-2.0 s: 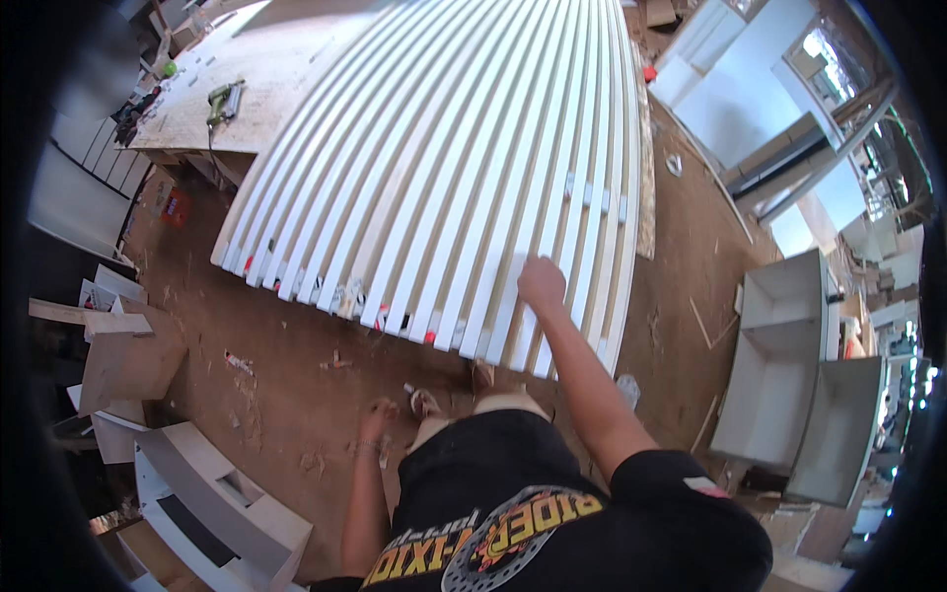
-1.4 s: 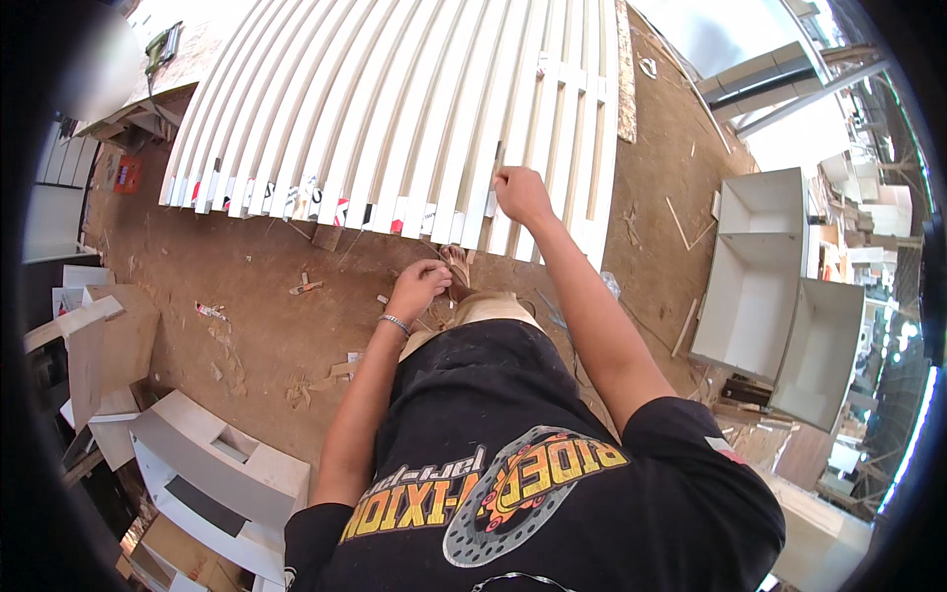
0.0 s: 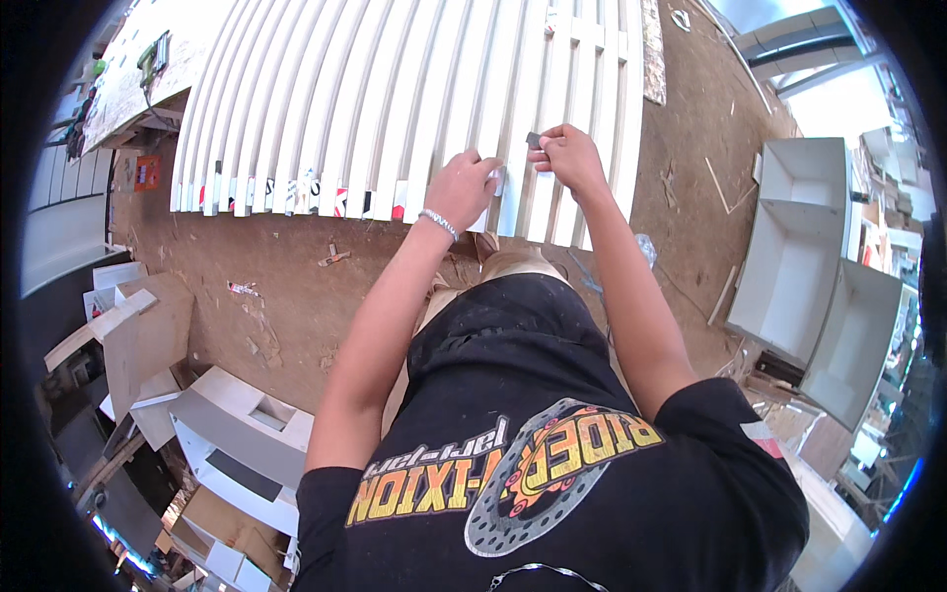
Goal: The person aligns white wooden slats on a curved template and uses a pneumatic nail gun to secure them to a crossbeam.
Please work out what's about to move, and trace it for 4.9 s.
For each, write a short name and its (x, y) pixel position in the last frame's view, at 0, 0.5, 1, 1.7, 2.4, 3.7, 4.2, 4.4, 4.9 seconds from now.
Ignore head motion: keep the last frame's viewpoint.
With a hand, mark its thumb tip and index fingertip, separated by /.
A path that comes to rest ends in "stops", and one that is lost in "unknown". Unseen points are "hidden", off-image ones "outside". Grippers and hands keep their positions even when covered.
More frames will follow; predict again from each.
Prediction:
small white spacer block: (499, 181) (489, 202) (493, 204) stops
white spacer block with red print: (550, 21) hidden hidden hidden hidden (537, 60) (529, 155) (524, 199) (528, 189)
small dark metal blade: (533, 141) (500, 219) (504, 197) hidden hidden hidden hidden hidden hidden
left hand: (494, 180)/(494, 168) (493, 189)/(491, 181) (503, 187)/(501, 177) (500, 191)/(497, 183) (496, 197)/(493, 193) (434, 175)/(431, 172) (476, 183)/(475, 174) (500, 170)/(498, 157) (523, 157)/(521, 155)
right hand: (536, 140)/(535, 143) (508, 227)/(512, 231) (500, 219)/(509, 223) (498, 210)/(521, 227) (503, 211)/(525, 226) (536, 41)/(534, 43) (534, 144)/(531, 147) (530, 165)/(529, 170) (525, 208)/(536, 176)

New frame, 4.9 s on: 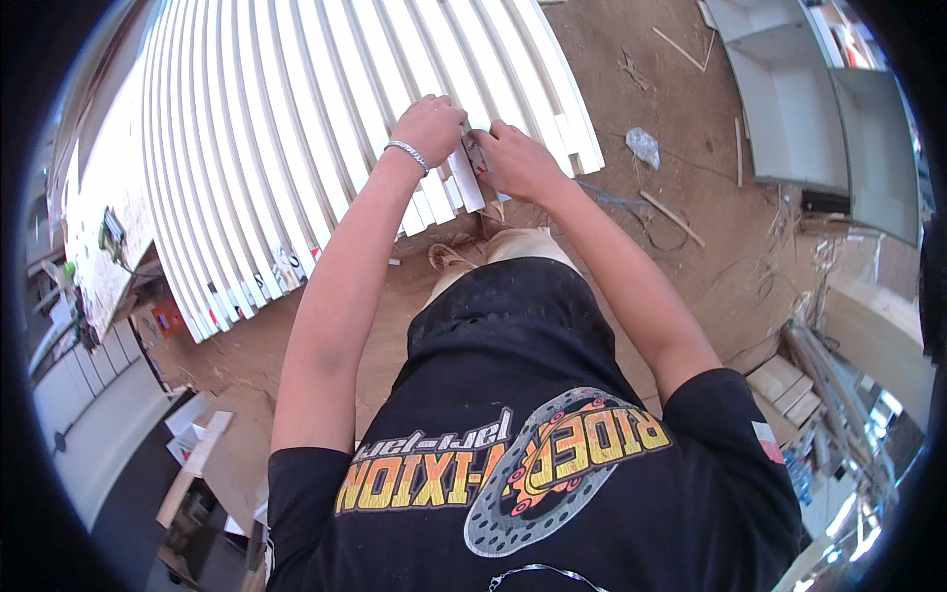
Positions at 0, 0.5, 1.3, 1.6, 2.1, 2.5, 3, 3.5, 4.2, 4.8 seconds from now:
white spacer block with red print: (475, 154) (478, 160) (485, 183) stops
small white spacer block: hidden hidden hidden hidden outside (454, 16) hidden hidden (516, 168) (515, 181)
left hand: (457, 127)/(456, 124) (456, 143)/(460, 144) (469, 166)/(469, 160) (477, 166)/(471, 150) (404, 235)/(394, 225) (402, 222)/(393, 210) (410, 266)/(400, 249) (428, 291)/(416, 271) (449, 299)/(438, 277) (510, 195)/(501, 162)
right hand: (485, 172)/(479, 137) (483, 173)/(472, 140) (494, 202)/(486, 162) (488, 100)/(488, 82) outside outside (467, 52)/(474, 59) (492, 108)/(499, 111) (508, 146)/(514, 140) (526, 190)/(512, 149)

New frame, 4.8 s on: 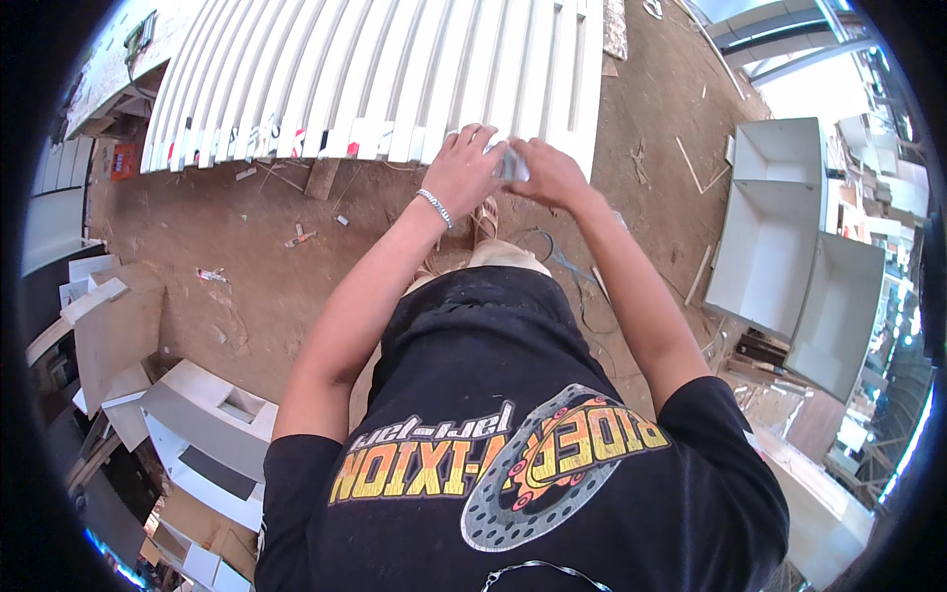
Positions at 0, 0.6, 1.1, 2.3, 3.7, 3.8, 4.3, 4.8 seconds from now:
small white spacer block: hidden hidden outside (536, 74) (541, 157) (542, 156) (529, 167) (528, 170)
left hand: (494, 176)/(504, 143) (487, 184)/(494, 152) (496, 186)/(502, 155) (461, 198)/(462, 179) (519, 209)/(512, 193) (527, 212)/(518, 199) (527, 176)/(516, 192) (529, 180)/(519, 195)
right hand: (509, 182)/(515, 144) (501, 186)/(504, 154) (561, 20)/(564, 19) (540, 60)/(538, 59) (551, 135)/(547, 132) (564, 120)/(559, 115) (547, 149)/(539, 143) (544, 154)/(536, 151)

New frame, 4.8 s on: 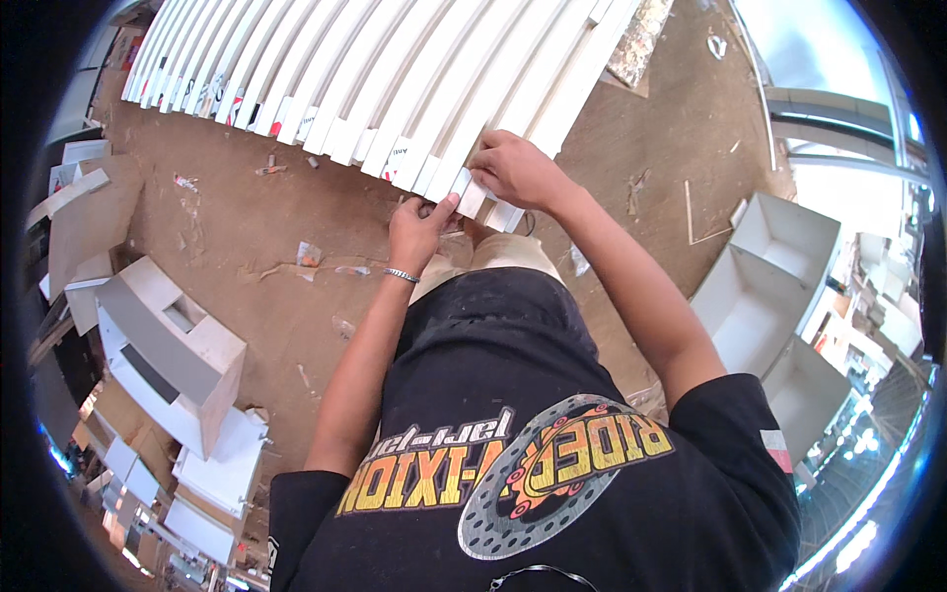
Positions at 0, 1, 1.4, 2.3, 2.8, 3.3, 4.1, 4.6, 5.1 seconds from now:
small white spacer block: hidden (507, 178) (513, 131) (582, 19) (572, 35) (554, 66) (506, 152) (494, 177) (496, 187)
left hand: (456, 196)/(447, 206) (495, 239)/(489, 250) (513, 158)/(504, 152) (587, 2)/(580, 2) (577, 17)/(567, 14) (554, 47)/(542, 50) (505, 144)/(498, 142) (489, 174)/(483, 172) (443, 248)/(437, 259)
right hand: (480, 172)/(475, 166) (498, 193)/(523, 156) (523, 165)/(525, 98) (592, 8)/(590, 8) (591, 26)/(586, 19) (574, 55)/(566, 46) (521, 147)/(516, 140) (506, 171)/(502, 166) (533, 156)/(530, 149)

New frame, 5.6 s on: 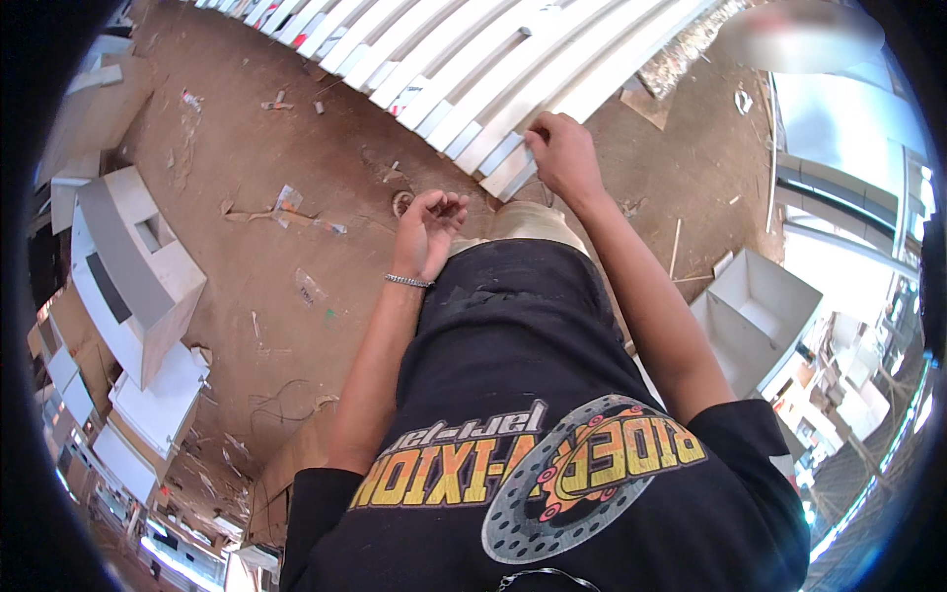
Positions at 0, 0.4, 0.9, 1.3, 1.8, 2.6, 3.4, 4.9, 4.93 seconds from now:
long white wooden slat: (621, 67) (616, 64) (621, 63) (616, 66) (611, 70) (605, 78) (606, 72) (607, 79) (607, 80)
left hand: (435, 193)/(444, 196) (402, 206)/(411, 216) (491, 177)/(481, 176) (492, 184)/(466, 192) (497, 162)/(481, 171) (500, 159)/(480, 174) (473, 169)/(477, 176) (495, 167)/(471, 176) (495, 168)/(470, 177)
right hand: (530, 134)/(535, 131) (531, 129)/(540, 133) (535, 131)/(541, 137) (535, 131)/(539, 156) (526, 127)/(531, 155) (522, 137)/(519, 161) (516, 156)/(515, 174) (510, 161)/(522, 180) (513, 162)/(525, 180)

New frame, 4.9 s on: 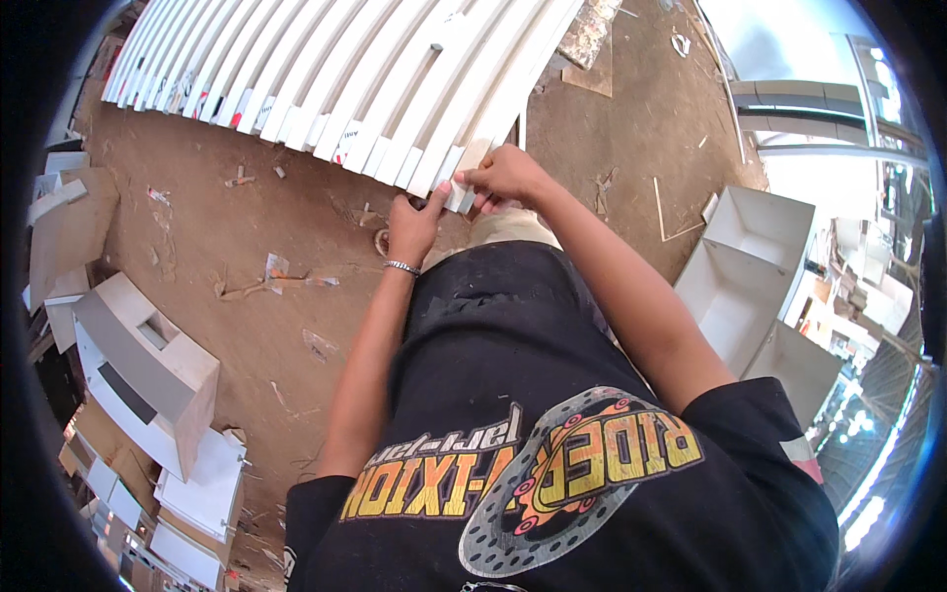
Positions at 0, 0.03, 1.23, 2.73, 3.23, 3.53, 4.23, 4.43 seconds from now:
long white wooden slat: (530, 67) (531, 68) (519, 83) (529, 71) stops
left hand: (449, 184)/(431, 199) (450, 185)/(430, 200) (433, 173)/(432, 187) (419, 184)/(423, 192) (419, 186)/(421, 202) (418, 187)/(418, 202) (443, 179)/(431, 186) (438, 178)/(437, 182)
right hand: (461, 174)/(478, 188) (465, 174)/(481, 187) (453, 155)/(458, 154) (450, 152)/(459, 151) (456, 156)/(456, 152) (449, 162)/(459, 152) (470, 161)/(501, 173) (449, 172)/(463, 173)

